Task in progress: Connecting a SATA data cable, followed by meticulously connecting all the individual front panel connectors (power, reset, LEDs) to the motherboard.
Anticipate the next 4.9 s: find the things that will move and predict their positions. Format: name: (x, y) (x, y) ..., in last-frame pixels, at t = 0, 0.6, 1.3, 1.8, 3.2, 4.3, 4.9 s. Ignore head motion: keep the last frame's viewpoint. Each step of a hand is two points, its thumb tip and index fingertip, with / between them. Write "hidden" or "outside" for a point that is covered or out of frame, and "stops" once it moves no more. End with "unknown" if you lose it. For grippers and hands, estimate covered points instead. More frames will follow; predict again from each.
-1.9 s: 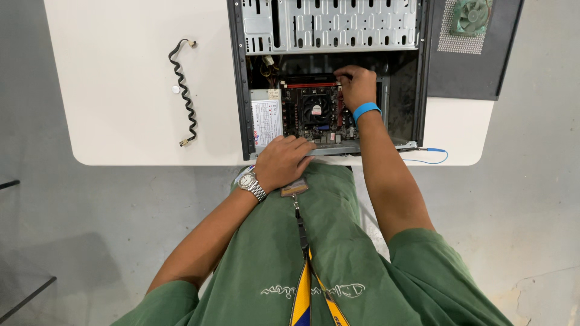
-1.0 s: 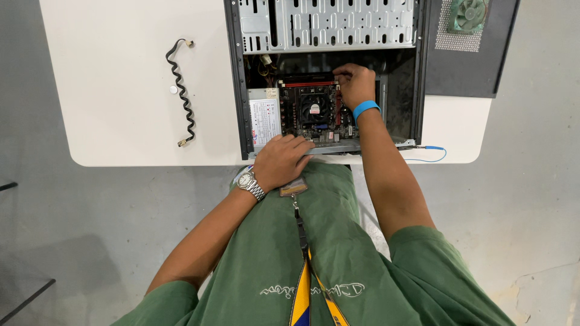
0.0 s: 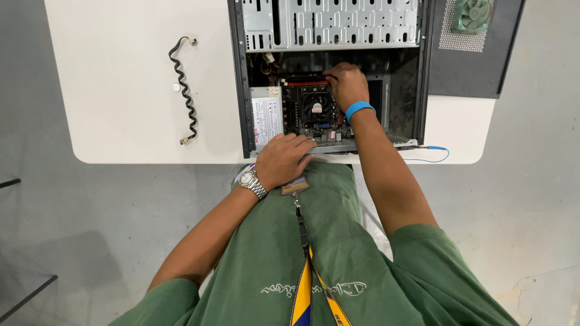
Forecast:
silver coin cell battery: (176, 87) (176, 87) (176, 87) (176, 87) (176, 87) (176, 87) (180, 102)
left hand: (314, 154)/(313, 145) (314, 154)/(314, 145) (314, 155)/(314, 146) (315, 153)/(312, 144) (311, 102)/(304, 84) (315, 110)/(323, 76) (176, 111)/(168, 101)
right hand: (328, 77)/(325, 73) (328, 78)/(325, 76) (329, 79)/(325, 75) (293, 101)/(300, 74) (318, 112)/(319, 78) (319, 108)/(321, 79) (330, 155)/(328, 147)

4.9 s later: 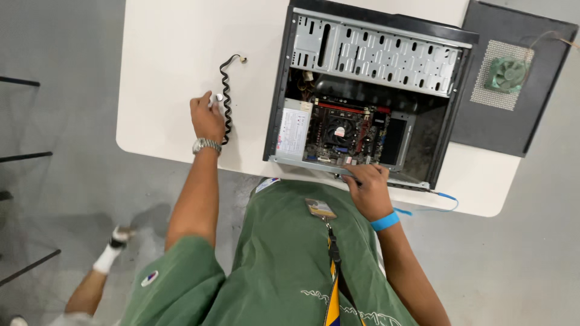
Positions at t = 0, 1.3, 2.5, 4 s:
silver coin cell battery: (219, 97) (372, 138) hidden hidden
left hand: (213, 104)/(209, 93) (321, 154)/(325, 149) (321, 153)/(326, 148) (361, 102)/(351, 105)
right hand: (344, 178)/(344, 170) (375, 139)/(374, 137) (389, 110)/(397, 111) (340, 173)/(338, 158)

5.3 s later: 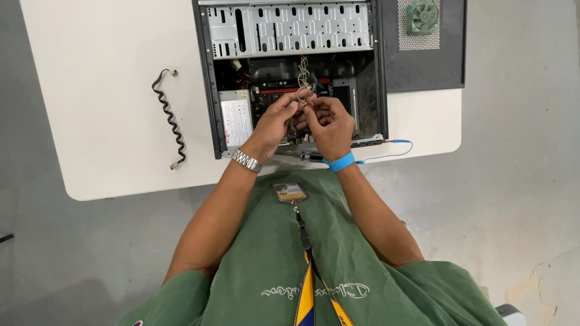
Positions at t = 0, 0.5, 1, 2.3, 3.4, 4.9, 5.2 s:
left hand: (295, 100)/(309, 90) (295, 107)/(308, 97) (277, 110)/(287, 93) (305, 109)/(304, 114) (293, 114)/(295, 107) (297, 114)/(300, 114) (302, 116)/(301, 112)
right hand: (310, 108)/(315, 101) (307, 107)/(310, 109) (338, 106)/(343, 111) (322, 103)/(318, 98) (317, 97)/(313, 97) (302, 112)/(301, 110) (305, 113)/(303, 112)

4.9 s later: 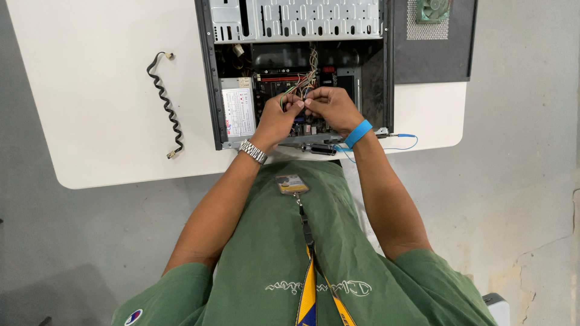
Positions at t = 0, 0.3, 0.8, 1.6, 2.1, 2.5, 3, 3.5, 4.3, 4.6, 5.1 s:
left hand: (300, 104)/(303, 104) (305, 106)/(304, 102) (307, 114)/(305, 118) (312, 99)/(317, 99) (313, 105)/(315, 106) (310, 104)/(312, 106) (319, 114)/(321, 116) (311, 107)/(304, 104) (294, 111)/(294, 110) stops
right hand: (305, 102)/(304, 100) (308, 103)/(306, 102) (309, 111)/(309, 111) (323, 98)/(323, 99) (319, 102)/(318, 102) (327, 105)/(322, 104) (325, 109)/(322, 111) (341, 81)/(339, 82) (340, 95)/(339, 96) stops

